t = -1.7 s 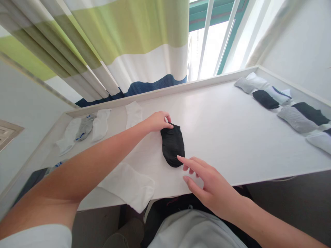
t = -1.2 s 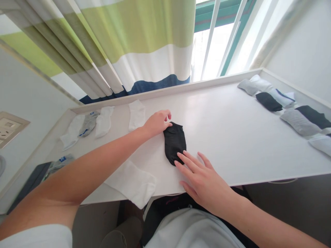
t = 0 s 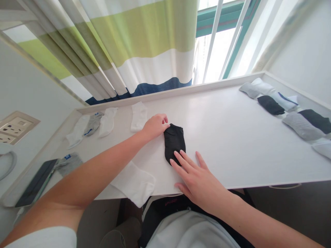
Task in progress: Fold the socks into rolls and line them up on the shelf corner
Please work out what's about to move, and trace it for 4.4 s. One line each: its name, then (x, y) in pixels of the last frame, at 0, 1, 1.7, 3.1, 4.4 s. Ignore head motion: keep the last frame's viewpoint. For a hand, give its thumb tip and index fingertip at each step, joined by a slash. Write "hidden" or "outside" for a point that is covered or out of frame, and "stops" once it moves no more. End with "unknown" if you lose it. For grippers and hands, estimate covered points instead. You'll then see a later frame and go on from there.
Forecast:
left hand: (168, 125)/(167, 125) (172, 158)/(170, 161) (172, 162)/(167, 165) (170, 160)/(170, 160) (171, 156)/(171, 157)
right hand: (177, 181)/(170, 161) (184, 163)/(182, 166) (181, 160)/(182, 166) (179, 159)/(181, 163) (179, 156)/(181, 161)

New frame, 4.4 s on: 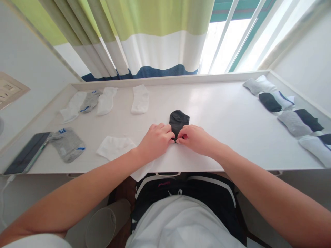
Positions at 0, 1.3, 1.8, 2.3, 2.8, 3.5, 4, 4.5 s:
black ankle socks: (178, 123) (176, 124) (176, 125) (175, 127) (175, 130) stops
left hand: (172, 139)/(171, 140) (172, 137)/(171, 138) (171, 136)/(170, 138) (170, 140)/(170, 137) (171, 138)/(169, 143) (170, 136)/(169, 140) (168, 136)/(170, 135) (168, 133)/(168, 133)

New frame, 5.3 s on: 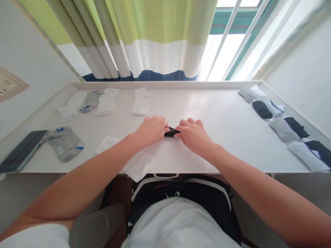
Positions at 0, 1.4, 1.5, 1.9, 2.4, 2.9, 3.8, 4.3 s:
black ankle socks: (172, 132) (172, 132) (175, 132) (225, 124) (291, 149) (300, 155) stops
left hand: (167, 129)/(165, 133) (171, 135)/(167, 132) (173, 133)/(171, 131) (226, 123)/(224, 118) (288, 144)/(284, 140) (297, 148)/(292, 144) (298, 147)/(292, 145) (299, 147)/(296, 146)
right hand: (176, 134)/(178, 135) (178, 137)/(174, 134) (180, 137)/(177, 133) (227, 131)/(227, 126) (303, 157)/(301, 151) (311, 164)/(313, 159) (305, 164)/(312, 160) (306, 164)/(310, 159)

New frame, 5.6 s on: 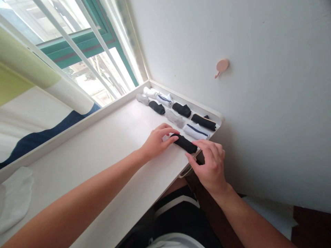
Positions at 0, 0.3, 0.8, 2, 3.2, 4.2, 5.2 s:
black ankle socks: (184, 143) (183, 143) (183, 144) hidden (111, 188) stops
white ankle sock: outside outside outside outside (56, 227) (91, 199) (81, 206)
left hand: (178, 137)/(180, 135) (178, 137)/(180, 135) (178, 136)/(180, 133) outside outside (68, 189)/(80, 179) (73, 199)/(82, 177)
right hand: (189, 152)/(192, 143) (189, 151)/(191, 144) (189, 152)/(190, 143) outside outside outside outside

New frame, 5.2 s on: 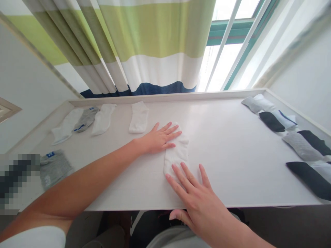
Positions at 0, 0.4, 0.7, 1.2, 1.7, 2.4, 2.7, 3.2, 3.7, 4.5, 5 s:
white ankle sock: (139, 117) (139, 117) (139, 117) (137, 116) (135, 112) (172, 140) (176, 147) (172, 145) (172, 148) stops
left hand: (175, 145)/(181, 133) (173, 142)/(179, 129) (151, 125)/(149, 124) (130, 133)/(139, 132) (137, 130)/(136, 130) (173, 165)/(173, 164) (187, 177)/(180, 175) (181, 173)/(175, 173) (181, 177)/(179, 171) (183, 206)/(183, 176) (185, 209)/(184, 176)
right hand: (168, 214)/(166, 176) (168, 209)/(163, 171) (161, 144)/(160, 138) (142, 108)/(146, 107) (139, 102)/(139, 100) (174, 122)/(171, 119) (173, 128)/(169, 125) (173, 129)/(168, 126) (177, 126)/(170, 129) (184, 131)/(191, 138) (189, 139)/(192, 143)

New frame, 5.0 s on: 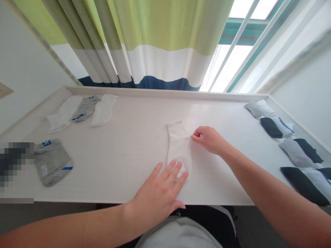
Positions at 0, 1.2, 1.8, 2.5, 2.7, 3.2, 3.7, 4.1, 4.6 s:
white ankle sock: (179, 147) (179, 145) (179, 151) (183, 154) (182, 153) (180, 151) (180, 149) stops
left hand: (186, 205)/(187, 174) (172, 122)/(171, 124) (165, 154)/(162, 148) (182, 189)/(174, 191) (172, 185)/(168, 191) (172, 178)/(168, 178) (172, 178)/(169, 177) (174, 173)/(173, 176) (174, 174)/(173, 174)
right hand: (193, 138)/(195, 142) (176, 187)/(167, 167) (190, 186)/(181, 180) (189, 186)/(181, 183) (188, 188)/(178, 182) (185, 183)/(179, 182) (180, 176)/(182, 182) (182, 175)/(181, 178) (182, 176)/(181, 179)

